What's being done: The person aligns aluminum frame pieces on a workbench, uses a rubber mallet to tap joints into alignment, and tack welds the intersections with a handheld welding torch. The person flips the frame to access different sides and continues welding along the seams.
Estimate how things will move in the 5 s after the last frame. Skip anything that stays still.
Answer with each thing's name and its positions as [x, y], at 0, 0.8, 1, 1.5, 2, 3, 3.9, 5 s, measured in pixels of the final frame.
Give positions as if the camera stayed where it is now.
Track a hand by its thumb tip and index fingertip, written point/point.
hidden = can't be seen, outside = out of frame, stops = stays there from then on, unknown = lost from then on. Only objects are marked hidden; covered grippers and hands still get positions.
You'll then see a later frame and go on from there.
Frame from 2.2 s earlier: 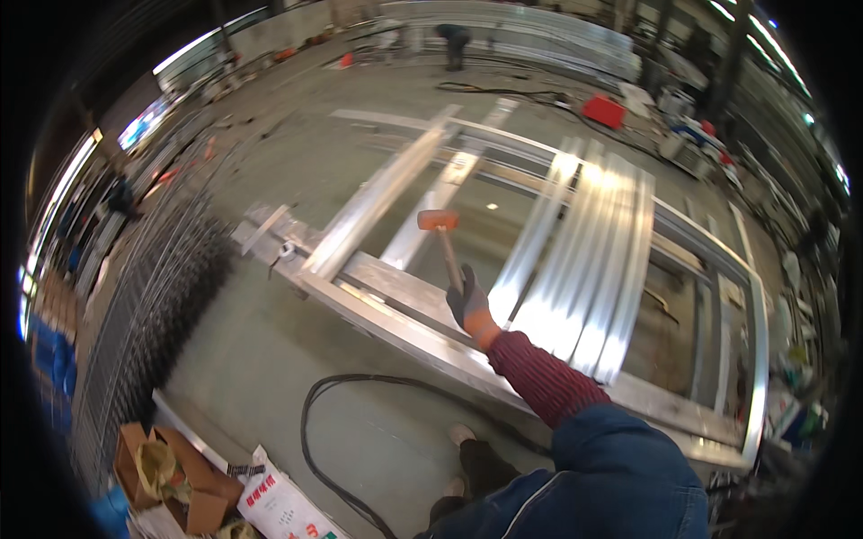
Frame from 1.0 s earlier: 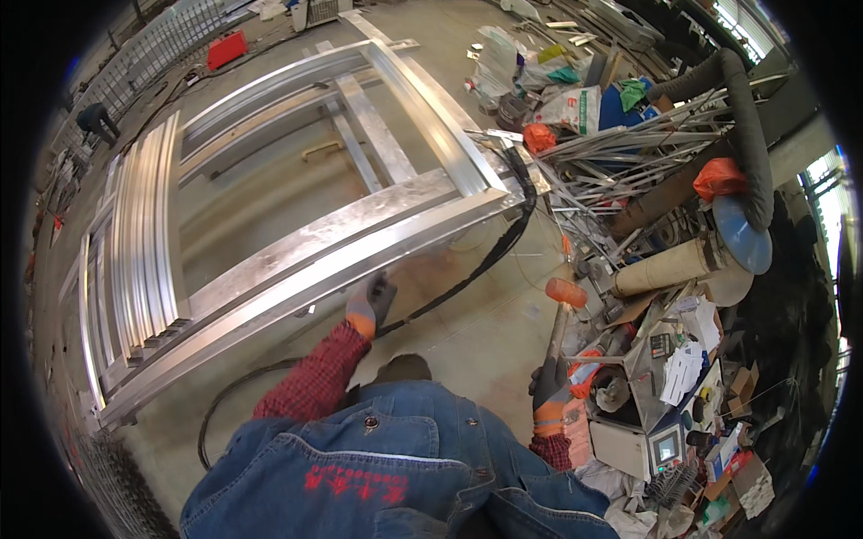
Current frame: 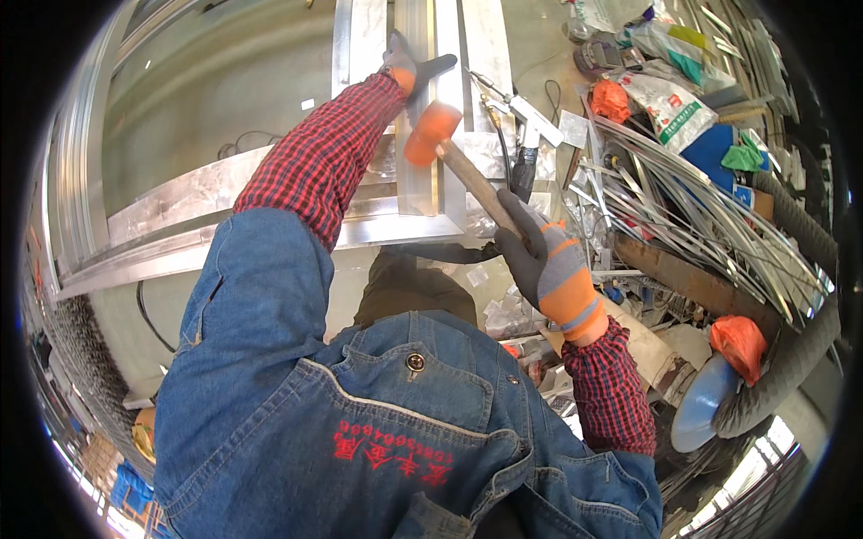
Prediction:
orange rubber mallet: [458, 164] [439, 210] [443, 191] [450, 185] [492, 149] [616, 119] [604, 12] outside
left hand: [456, 64]/[386, 35] [450, 61]/[391, 39] [451, 60]/[392, 40] [450, 55]/[391, 39] [462, 62]/[388, 38] [449, 60]/[380, 44] [445, 66]/[380, 50] [448, 71]/[386, 60]
right hand: [498, 242]/[496, 203] [501, 241]/[485, 209] [502, 234]/[485, 197] [512, 230]/[498, 197] [541, 217]/[540, 186] [642, 164]/[632, 157] [640, 50]/[641, 45] outside

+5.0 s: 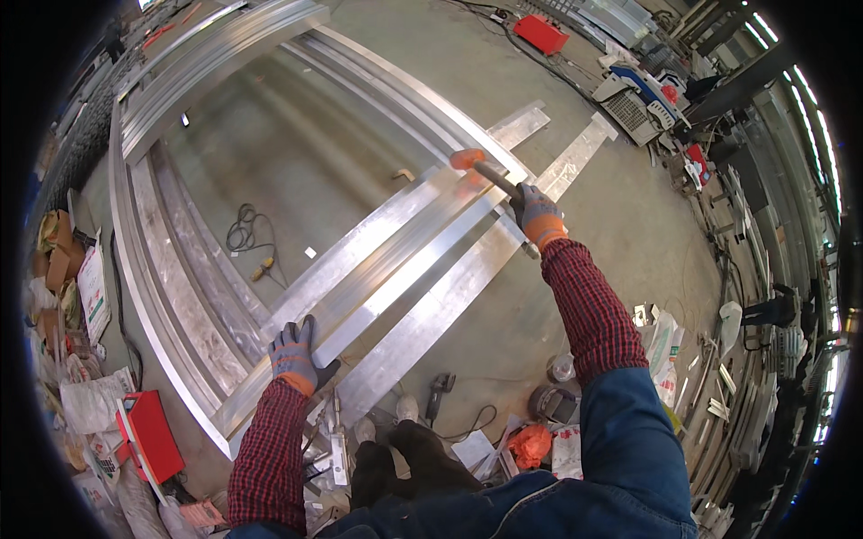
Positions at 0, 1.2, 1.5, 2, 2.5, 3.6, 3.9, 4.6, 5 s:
orange rubber mallet: [487, 172] [271, 313] [205, 379] [214, 389] [301, 291] [404, 510] [347, 524] [430, 350] [435, 341]
short mitered aluminum frame piece: [380, 276] [380, 276] [380, 276] [380, 276] [380, 276] [349, 294] [353, 294] [373, 317] [378, 312]
left hand: [335, 367]/[306, 317] [338, 365]/[303, 319] [329, 346]/[319, 324] [347, 327]/[324, 306] [334, 369]/[297, 327] [241, 423]/[242, 373] [246, 417]/[242, 369] [247, 429]/[246, 382] [247, 432]/[247, 385]
right hand: [516, 199]/[522, 187] [321, 358]/[324, 347] [222, 375]/[231, 358] [228, 378]/[238, 368] [339, 358]/[336, 348] [384, 523]/[378, 518] [335, 529]/[329, 527] [411, 364]/[410, 368] [418, 351]/[438, 363]

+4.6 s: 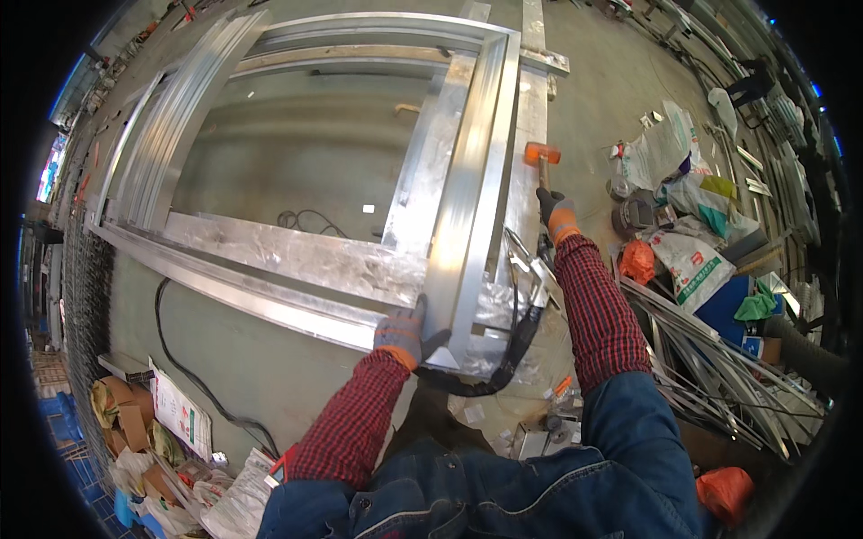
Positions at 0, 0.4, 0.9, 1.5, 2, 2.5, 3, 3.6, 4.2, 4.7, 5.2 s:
short mitered aluminum frame piece: [477, 189] [475, 172] [475, 159] [487, 137] [482, 150] [479, 146] [481, 147] [482, 147] [486, 148] [475, 157] [478, 189]
left hand: [447, 335]/[418, 294] [448, 340]/[419, 298] [479, 278]/[431, 233] [488, 181]/[443, 178] [487, 183]/[450, 182] [486, 183]/[453, 188] [490, 184]/[452, 187] [491, 180]/[455, 181] [496, 181]/[461, 183] [490, 178]/[462, 175] [487, 174]/[453, 172]
right hand: [538, 188]/[536, 199] [534, 181]/[550, 187] [522, 205]/[541, 206] [514, 202]/[539, 194] [474, 265]/[487, 253] [468, 229]/[498, 217] unknown

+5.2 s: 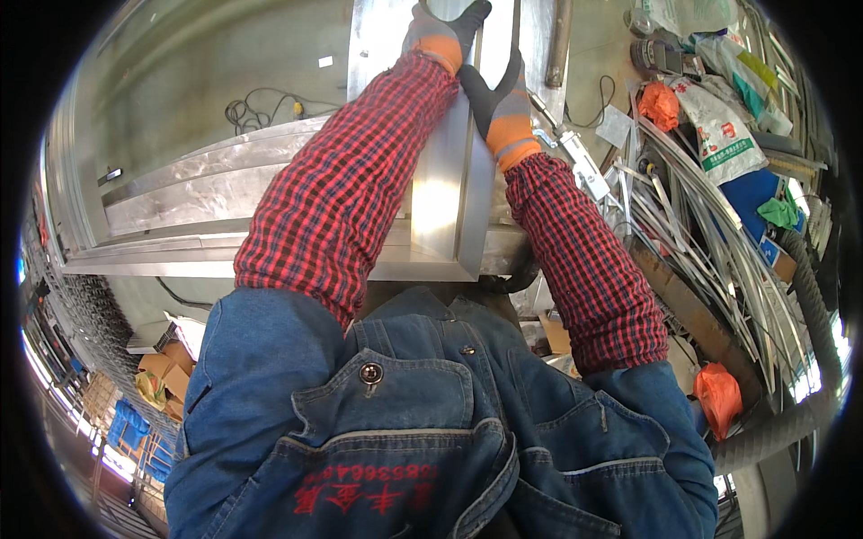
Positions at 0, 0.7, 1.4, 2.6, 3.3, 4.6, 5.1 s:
orange rubber mallet: [561, 30] [561, 30] [561, 30] [561, 30] [561, 30] [561, 30] [562, 6]
short mitered aluminum frame piece: [479, 40] [482, 45] [467, 9] [451, 4] [459, 11] [477, 14] [471, 15]
left hand: [485, 11]/[428, 9] [486, 4]/[436, 7] [496, 40]/[428, 20] [455, 59]/[423, 76] [475, 55]/[432, 56] [502, 71]/[424, 50] [506, 65]/[419, 43]
right hand: [456, 68]/[511, 44] [462, 69]/[505, 46] [463, 71]/[512, 44] [467, 64]/[492, 50] [464, 73]/[496, 55] [464, 79]/[504, 60] [533, 57]/[555, 38]

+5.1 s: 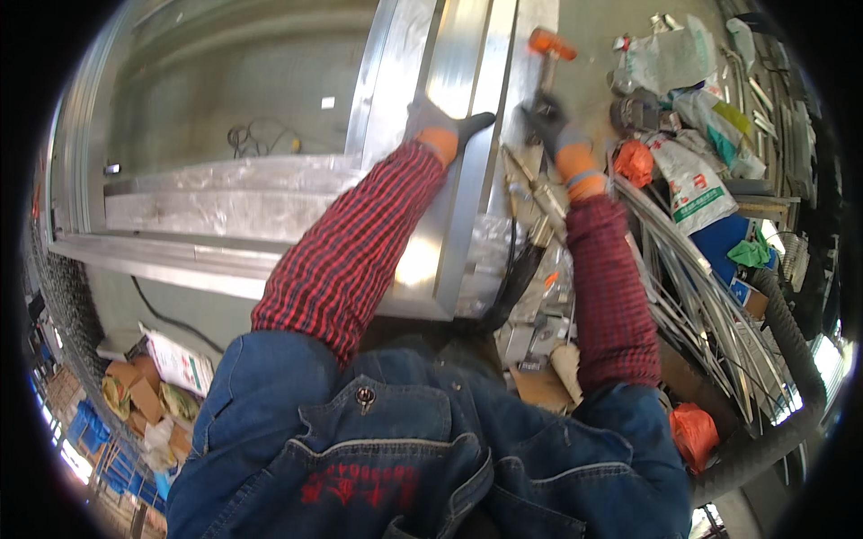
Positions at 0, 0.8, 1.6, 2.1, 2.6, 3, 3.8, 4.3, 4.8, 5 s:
orange rubber mallet: [547, 70] [561, 64] outside outside outside [541, 43] [526, 101] stops
handheld welding torch: [547, 209] [547, 209] [547, 209] [547, 209] [547, 209] [547, 209] [551, 218] [602, 284] [696, 367] [714, 366]
short mitered aluminum frame piece: [467, 74] [477, 45] [470, 32] [470, 35] [457, 229] stops
left hand: [492, 124]/[418, 97] [493, 133]/[431, 88] [493, 138]/[434, 94] [496, 138]/[435, 96] [496, 137]/[434, 88] [495, 131]/[431, 81] [497, 121]/[433, 69] [489, 114]/[425, 65] stops
right hand: [517, 117]/[538, 100] [556, 90]/[565, 98] outside outside outside [529, 62]/[539, 63] [517, 248]/[535, 254] [558, 291]/[558, 273] [677, 369]/[674, 342] [707, 375]/[699, 348]

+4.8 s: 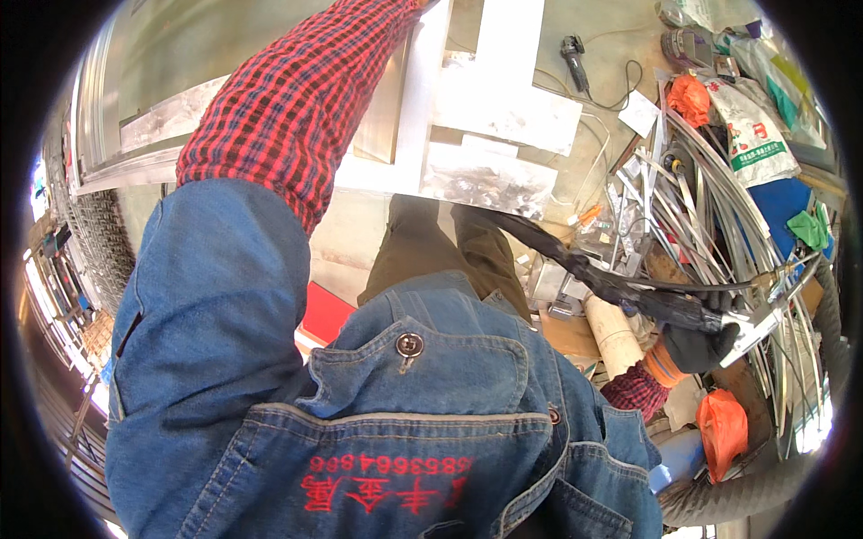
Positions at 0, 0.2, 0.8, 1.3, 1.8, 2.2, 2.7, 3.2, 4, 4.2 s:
handheld welding torch: [755, 330] [777, 333] [412, 106] [290, 78] [301, 84] [305, 87] [298, 84] [295, 81] [307, 76] [311, 74]
right hand: [729, 330]/[728, 292] [764, 349]/[760, 305] [531, 199]/[510, 160] [391, 123]/[385, 108] [392, 135]/[397, 121] [396, 137]/[399, 121] [388, 134]/[389, 114] [391, 133]/[386, 112] [405, 130]/[397, 110] [408, 130]/[400, 109]

